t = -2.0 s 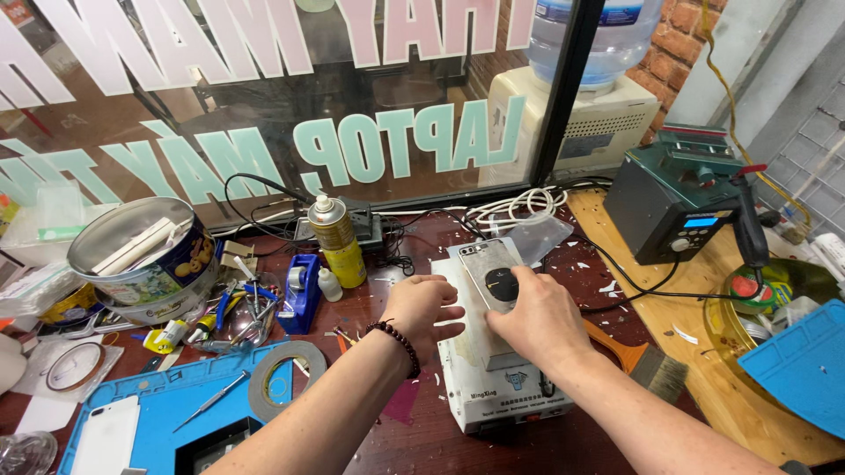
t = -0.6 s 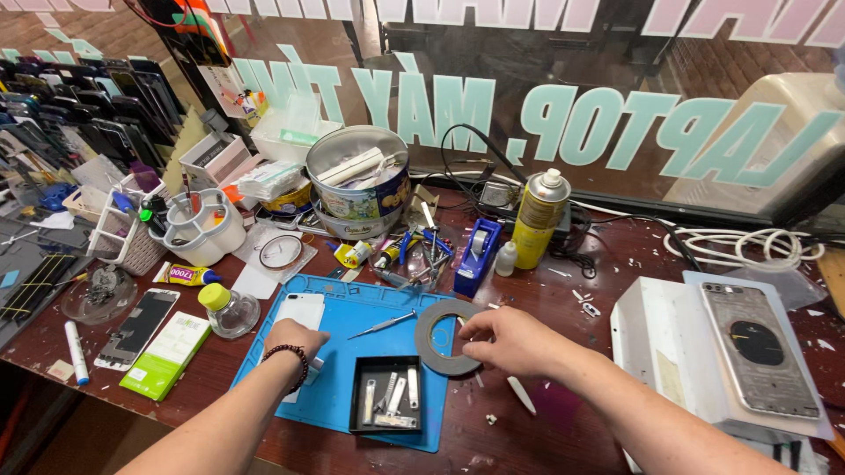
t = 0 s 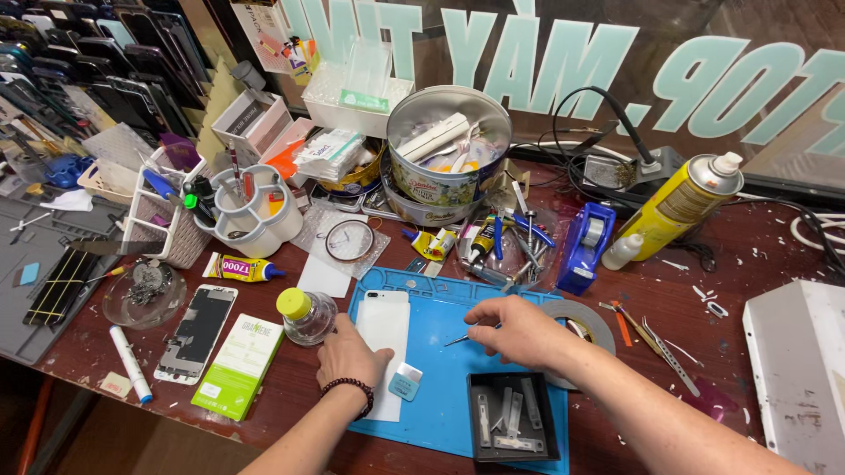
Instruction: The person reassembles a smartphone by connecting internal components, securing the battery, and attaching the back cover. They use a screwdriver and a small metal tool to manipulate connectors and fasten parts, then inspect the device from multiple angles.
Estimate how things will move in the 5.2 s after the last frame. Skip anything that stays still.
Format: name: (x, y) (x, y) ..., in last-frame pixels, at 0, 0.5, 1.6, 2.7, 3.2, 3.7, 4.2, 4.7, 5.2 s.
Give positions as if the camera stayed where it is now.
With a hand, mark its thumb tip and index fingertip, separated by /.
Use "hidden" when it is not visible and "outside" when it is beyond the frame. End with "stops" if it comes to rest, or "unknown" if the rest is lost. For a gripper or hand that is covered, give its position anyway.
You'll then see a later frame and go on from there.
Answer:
white iPhone back cover: (382, 343) (387, 333) (579, 282) (717, 337) (708, 356) (676, 371) (665, 395) outside outside
gray tape roll: (574, 340) (574, 340) (574, 340) (574, 357) (475, 313) (444, 341) (453, 343) stops
white backing sheet: (383, 396) (378, 380) (359, 285) (316, 243) stops
left hand: (394, 355)/(348, 329) (387, 334)/(369, 320) (361, 286)/(352, 265) (550, 347)/(531, 325) (451, 308)/(431, 294) (445, 305)/(421, 287) (567, 354)/(563, 358) outside outside
right hand: (471, 335)/(469, 325) (499, 319)/(496, 308) (634, 276)/(620, 285) (815, 360)/(779, 361) (790, 366)/(757, 369) (728, 402)/(707, 392) (705, 440)/(690, 431) outside outside

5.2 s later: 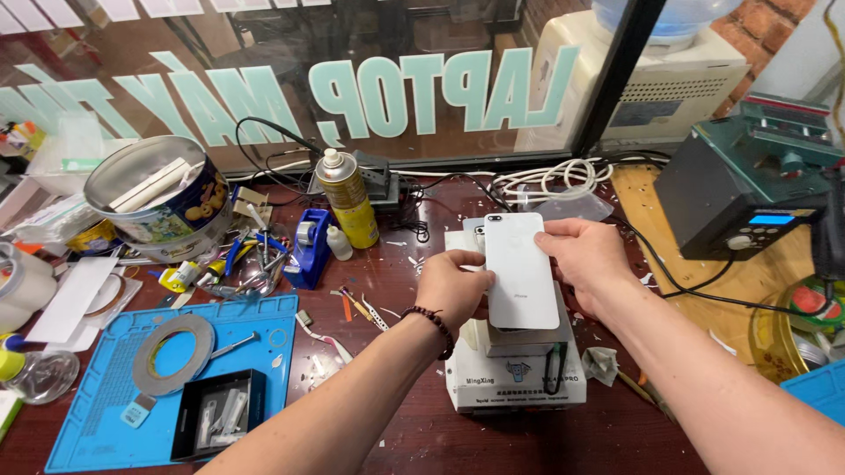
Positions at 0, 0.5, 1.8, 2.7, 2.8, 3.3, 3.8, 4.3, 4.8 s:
white iPhone back cover: (520, 270) (515, 276) (515, 281) (530, 242) (534, 233) (542, 242) (542, 248) (544, 238) (547, 241)
smartphone body with exposed back: (518, 284) (518, 284) (515, 284) (527, 244) (531, 235) (542, 243) (542, 249) (544, 239) (547, 243)
left hand: (493, 275)/(487, 262) (483, 279)/(478, 252) (486, 264)/(473, 237) (497, 203)/(498, 196) (503, 189)/(507, 182) (507, 186)/(519, 183) (516, 192)/(520, 193) (519, 186)/(520, 182) (529, 189)/(528, 191)
right hand: (535, 236)/(535, 230) (526, 243)/(533, 235) (519, 254)/(535, 241) (555, 200)/(543, 188) (563, 190)/(553, 175) (565, 194)/(541, 179) (571, 200)/(546, 189) (569, 209)/(552, 188) (571, 208)/(554, 190)

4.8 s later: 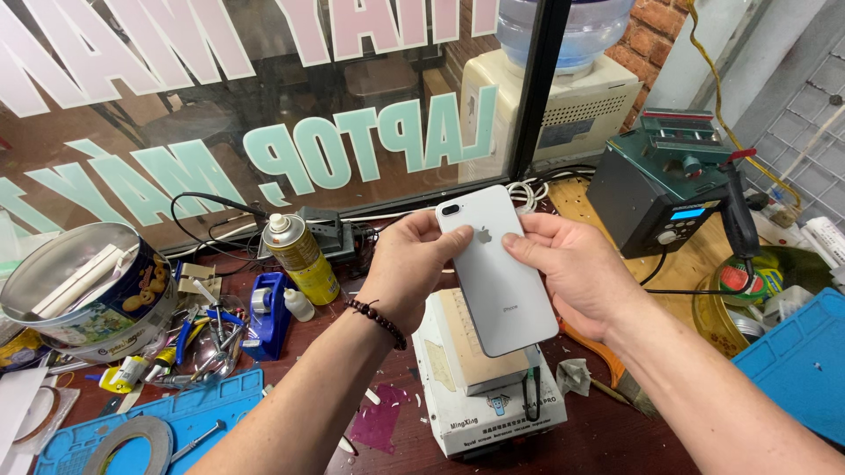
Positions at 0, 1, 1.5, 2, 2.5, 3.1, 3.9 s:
white iPhone back cover: (496, 270) (509, 262) (499, 276) (487, 291) (438, 245) (460, 272) hidden
smartphone body with exposed back: (496, 272) (509, 264) (499, 277) (487, 292) (438, 245) (461, 272) (462, 251)
left hand: (471, 227)/(471, 227) (511, 301)/(517, 295) (483, 260)/(482, 263) (459, 247)/(459, 243) (426, 220)/(448, 204) (420, 230)/(441, 220) (417, 220)/(472, 235)
right hand: (511, 237)/(495, 222) (518, 232)/(511, 230) (509, 246)/(498, 240) (496, 257)/(484, 248) (458, 275)/(455, 266) (466, 267)/(479, 236) (453, 281)/(460, 253)

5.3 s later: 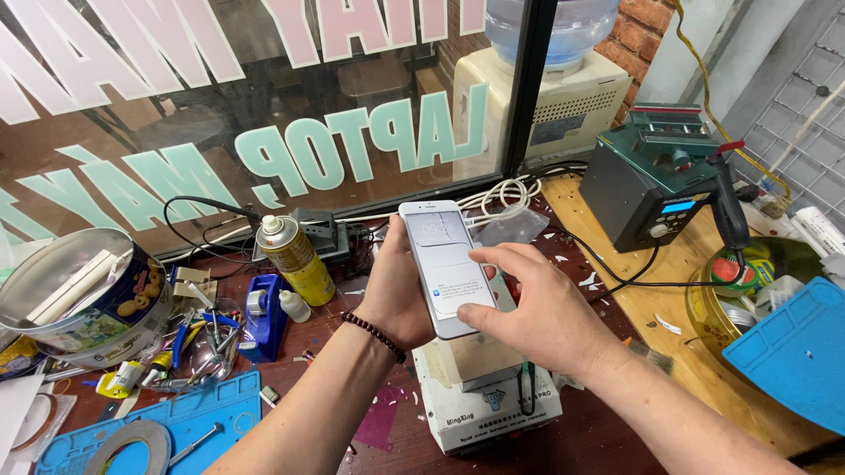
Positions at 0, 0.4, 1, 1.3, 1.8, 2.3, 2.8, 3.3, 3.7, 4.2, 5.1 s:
smartphone body with exposed back: (448, 268) (439, 253) (436, 253) (433, 258) (447, 266) (459, 249) (437, 259) (437, 262) (439, 261) (439, 260) (475, 307)
left hand: (391, 208)/(467, 223) (379, 203)/(450, 213) (376, 205)/(443, 218) (378, 204)/(438, 219) (421, 213)/(447, 240) (442, 232)/(461, 246) (401, 222)/(454, 217) (399, 220)/(456, 217) (403, 222)/(458, 218) (402, 222)/(455, 223) (449, 300)/(454, 296)
right hand: (466, 313)/(472, 249) (478, 297)/(461, 267) (480, 290)/(457, 270) (452, 294)/(460, 262) (455, 310)/(449, 276) (473, 300)/(468, 271) (481, 289)/(470, 272) (457, 335)/(459, 307) (454, 331)/(454, 311) (453, 327)/(455, 306) (512, 340)/(503, 323)

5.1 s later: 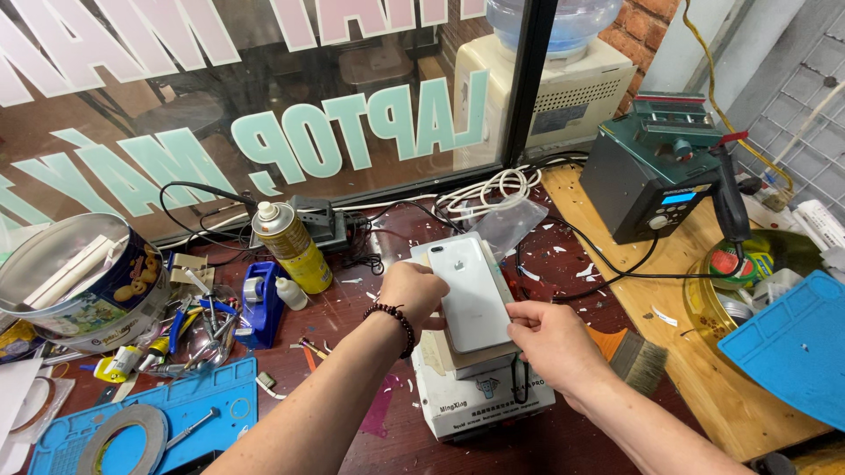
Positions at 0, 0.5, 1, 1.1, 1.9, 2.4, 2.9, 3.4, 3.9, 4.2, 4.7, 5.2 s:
white iPhone back cover: (470, 293) (473, 293) (449, 287) (447, 285) (439, 256) (109, 347) (18, 463) outside stops
left hand: (445, 289)/(451, 285) (434, 283)/(439, 285) (424, 284)/(425, 268) (428, 285)/(425, 268) (427, 247)/(431, 251) (179, 342)/(196, 321) (95, 455)/(71, 449) (216, 340)/(221, 347) (301, 340)/(303, 346) (218, 348)/(219, 350) (230, 327)/(215, 326) (228, 330)/(215, 327)
right hand: (507, 329)/(498, 312) (474, 324)/(503, 259) (434, 333)/(479, 246) (434, 330)/(477, 244) (445, 291)/(482, 217) (323, 316)/(329, 293) (289, 356)/(292, 364) (340, 362)/(344, 360) (354, 347)/(355, 344) (332, 334)/(335, 332) (288, 334)/(291, 332) (301, 335)/(305, 334)

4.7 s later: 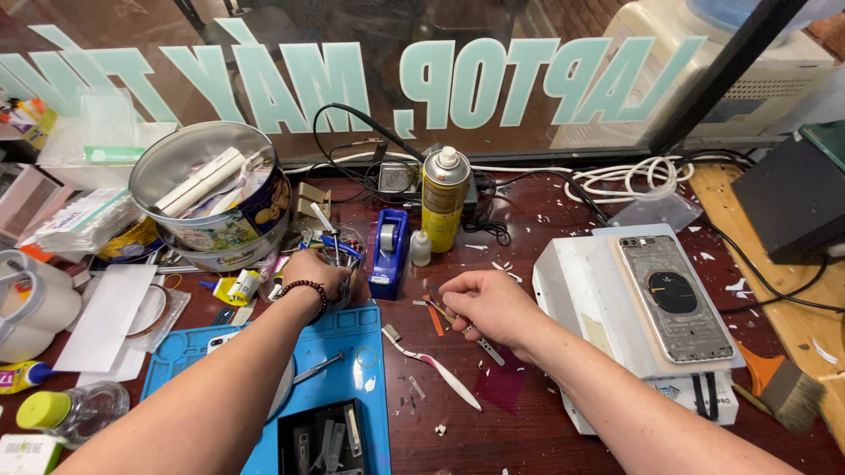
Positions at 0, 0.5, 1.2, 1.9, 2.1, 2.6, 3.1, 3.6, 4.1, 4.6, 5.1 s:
silver precision screwdriver: hidden (329, 251) (327, 221) (348, 240) (353, 241) (384, 246) (402, 284) (402, 287) (419, 278) (495, 262) (739, 224)
left hand: (344, 273)/(325, 269) (343, 276)/(324, 269) (333, 238)/(322, 232) (332, 251)/(335, 235) (318, 254)/(324, 247) (329, 246)/(330, 247) (325, 306)/(329, 313) (334, 319)/(341, 320) (357, 319)/(360, 305) (431, 278)/(439, 288) (542, 257)/(540, 263)
right hand: (447, 299)/(440, 296) (458, 304)/(452, 301) (427, 270)/(419, 270) (359, 230)/(357, 234) (364, 234)/(363, 239) (405, 238)/(405, 240) (391, 282)/(390, 284) (397, 282)/(396, 283) (424, 264)/(426, 273) (511, 246)/(507, 256) (773, 208)/(757, 221)

